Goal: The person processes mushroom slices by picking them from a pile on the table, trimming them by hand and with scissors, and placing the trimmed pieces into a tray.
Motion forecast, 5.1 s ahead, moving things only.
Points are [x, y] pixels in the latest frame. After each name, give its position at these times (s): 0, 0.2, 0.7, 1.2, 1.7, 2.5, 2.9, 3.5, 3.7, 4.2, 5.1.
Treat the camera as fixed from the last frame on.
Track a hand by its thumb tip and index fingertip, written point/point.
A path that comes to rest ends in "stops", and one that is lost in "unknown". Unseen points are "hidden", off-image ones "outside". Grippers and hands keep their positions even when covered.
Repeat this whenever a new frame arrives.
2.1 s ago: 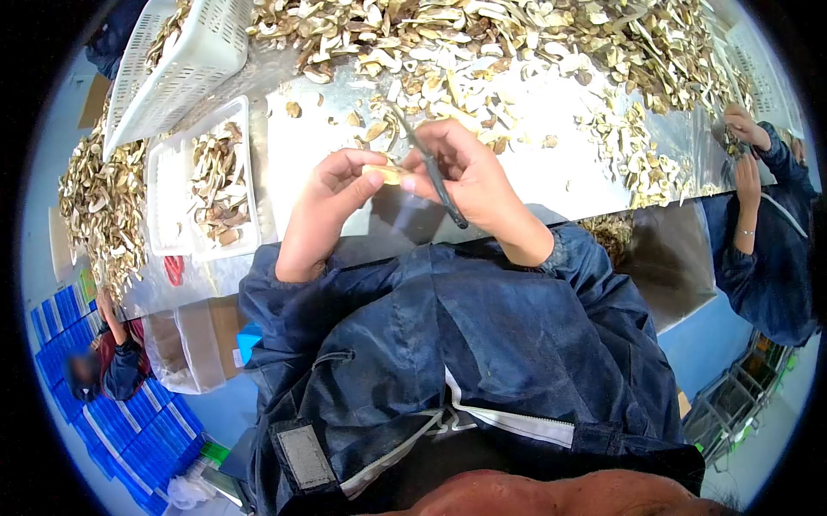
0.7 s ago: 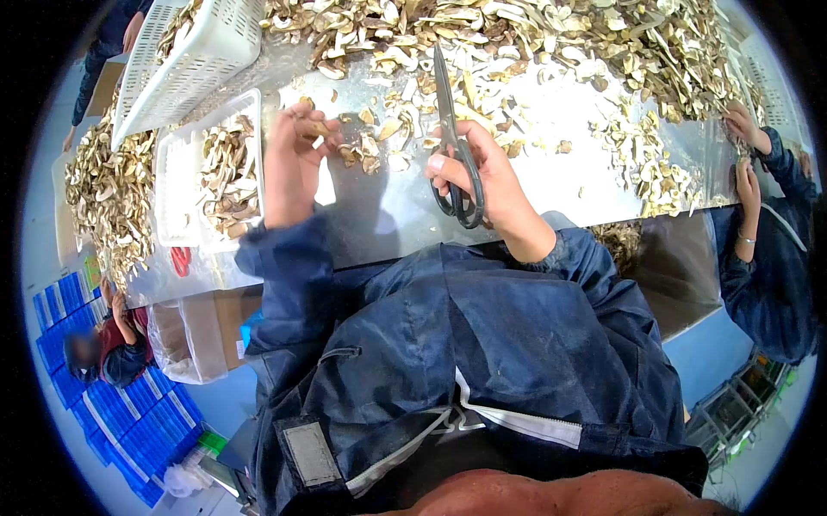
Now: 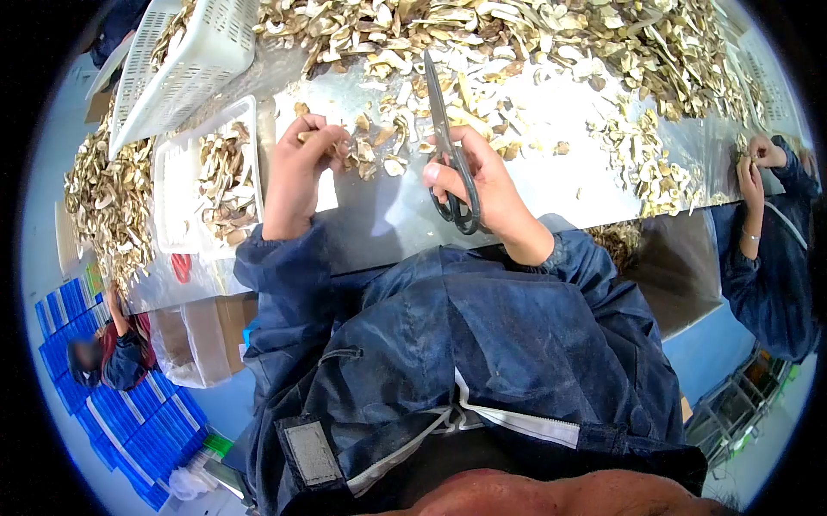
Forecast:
black scissors: [446, 144] [431, 159] [404, 187] [404, 200] [434, 160] [439, 158] [439, 157] [442, 155] [440, 156] [428, 174] [397, 187]
yellowish mushroom slice: [312, 151] [312, 155] [329, 176] [330, 179] [286, 155] [313, 156] [317, 157] [319, 162] [320, 164] [321, 168] [361, 200]
small white mushroom slice: [339, 134] [341, 131] [361, 155] [361, 157] [294, 140] hidden hidden hidden hidden hidden hidden
brown mushroom piece: [301, 108] [301, 108] [301, 108] [301, 108] [301, 108] [324, 129] [325, 129] [324, 141] [324, 144] [323, 154] hidden
broad white mushroom slice: hidden hidden hidden hidden hidden hidden hidden [310, 59] [308, 90] [332, 132] [332, 156]
left hand: [333, 126]/[331, 124] [335, 142]/[338, 129] [358, 163]/[358, 161] [359, 165]/[354, 170] [276, 129]/[283, 116] [309, 132]/[330, 113] [311, 132]/[331, 112] [310, 69]/[299, 68] [303, 99]/[310, 103] [316, 132]/[325, 131] [344, 156]/[356, 157]
right hand: [423, 171]/[429, 147] [412, 189]/[423, 156] [398, 228]/[416, 183] [402, 224]/[418, 198] [421, 177]/[430, 169] [430, 171]/[429, 164] [430, 171]/[429, 163] [433, 174]/[439, 167] [430, 175]/[430, 166] [417, 202]/[427, 181] [385, 220]/[397, 188]

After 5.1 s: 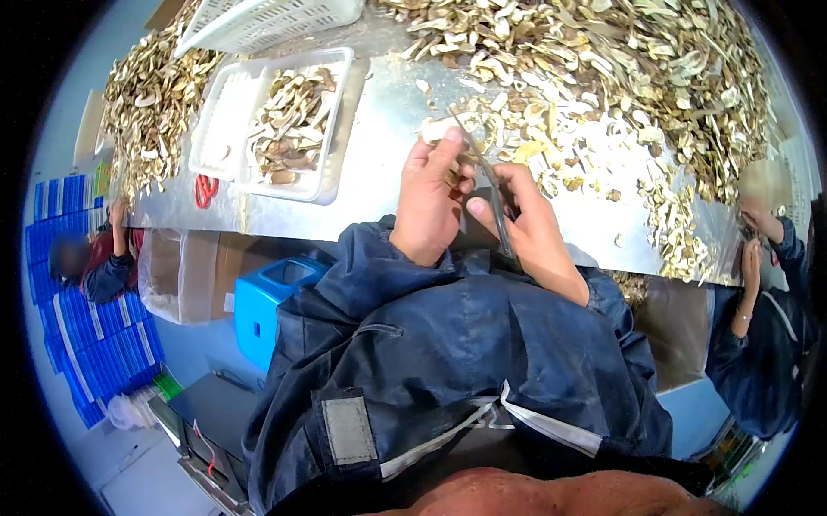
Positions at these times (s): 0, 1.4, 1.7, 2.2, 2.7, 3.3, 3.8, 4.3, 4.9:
black scissors: [490, 178] [504, 161] [501, 159] [494, 150] [497, 153] [498, 154] [500, 156] [504, 158] [509, 163]
yellowish mushroom slice: [451, 178] [370, 172] hidden hidden hidden hidden hidden hidden hidden
broad white mushroom slice: [438, 129] [377, 138] [277, 145] hidden hidden hidden hidden hidden hidden
olive-brown mushroom slice: hidden hidden hidden hidden hidden hidden [260, 85] [302, 104] [398, 130]
left hand: [453, 133]/[458, 139] [359, 133]/[369, 140] [260, 141]/[271, 141] [266, 80]/[264, 82] [259, 83]/[266, 82] [279, 95]/[277, 98] [251, 81]/[263, 77] [294, 95]/[299, 116] [397, 125]/[401, 147]
right hand: [473, 202]/[486, 180] [499, 175]/[495, 172] [498, 168]/[493, 168] [493, 161]/[487, 160] [492, 166]/[488, 163] [494, 167]/[490, 164] [495, 168]/[492, 165] [499, 175]/[495, 171] [500, 176]/[499, 172]

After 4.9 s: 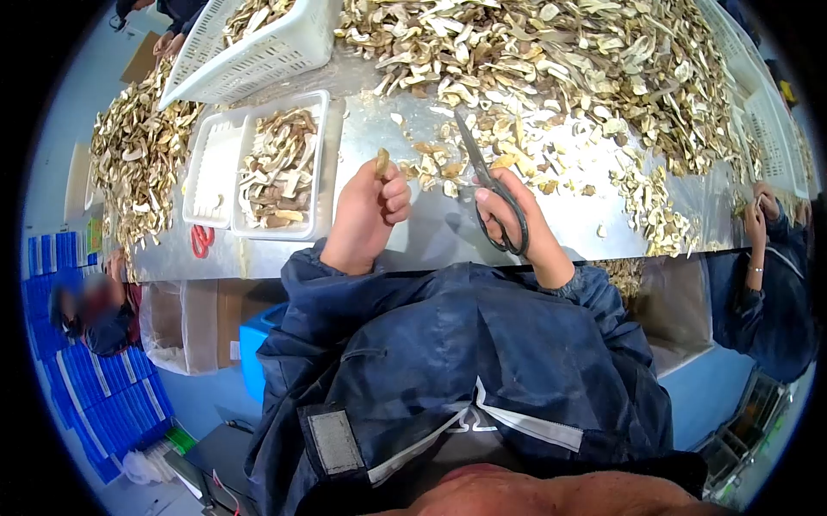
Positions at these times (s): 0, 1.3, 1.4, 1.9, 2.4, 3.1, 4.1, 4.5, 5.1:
black scissors: [485, 178] [503, 165] [503, 165] [508, 163] [514, 163] [536, 160] [499, 202] [461, 192] [489, 175]
olive-brown mushroom slice: [381, 163] [474, 193] [474, 193] [482, 192] [482, 190] hidden hidden hidden hidden
thin pale mushroom slice: hidden hidden hidden hidden hidden [385, 80] [409, 144] [431, 160] hidden
left hand: [380, 158]/[386, 177] [468, 199]/[469, 196] [469, 198]/[470, 196] [466, 195]/[471, 190] [461, 189]/[473, 184] [383, 86]/[380, 73] [396, 147]/[395, 144] [425, 163]/[413, 161] [395, 84]/[389, 72]
right hand: [478, 191]/[477, 188] [487, 189]/[490, 160] [487, 191]/[489, 160] [486, 193]/[495, 154] [491, 186]/[500, 155] [507, 179]/[522, 147] [473, 202]/[486, 175] [456, 221]/[469, 190] [483, 186]/[476, 179]

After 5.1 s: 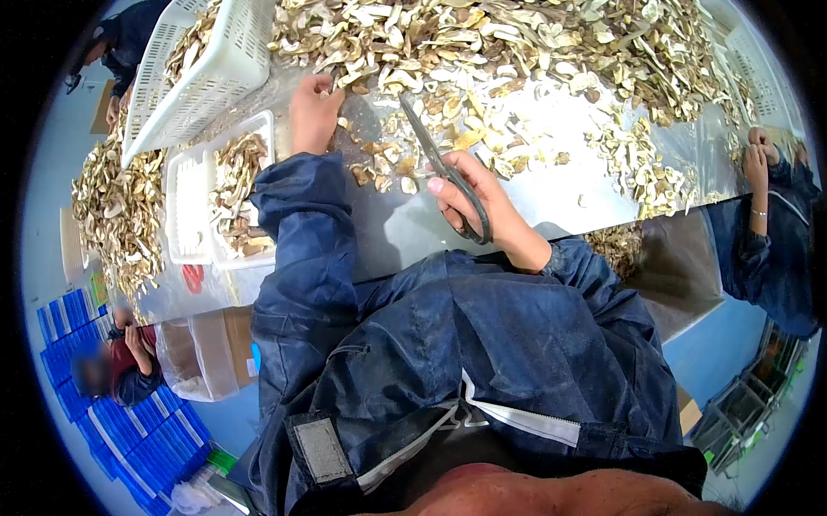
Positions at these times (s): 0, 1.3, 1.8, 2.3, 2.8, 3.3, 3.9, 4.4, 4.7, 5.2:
black scissors: [439, 168] [439, 170] [440, 178] [416, 192] [448, 163] [450, 162] [430, 185] [422, 196] [420, 201] [446, 162]
long cream mushroom slice: hidden [351, 108] [360, 129] [367, 162] hidden hidden hidden hidden hidden hidden
white mushroom slice with stem: hidden hidden hidden hidden hidden [347, 95] [365, 140] [378, 178] [378, 187] [317, 127]
left hand: [333, 87]/[325, 75] [340, 117]/[344, 123] [340, 144]/[349, 149] [359, 166]/[364, 172] [243, 158]/[222, 152] [341, 94]/[337, 92] [354, 152]/[353, 147] [377, 154]/[374, 155] [374, 161]/[374, 163] [305, 110]/[316, 103]
right hand: [432, 183]/[428, 174] [430, 190]/[433, 180] [427, 204]/[436, 185] [409, 219]/[423, 197] [440, 171]/[440, 169] [441, 176]/[442, 172] [417, 215]/[425, 185] [412, 218]/[428, 194] [414, 218]/[427, 199] [439, 172]/[437, 166]

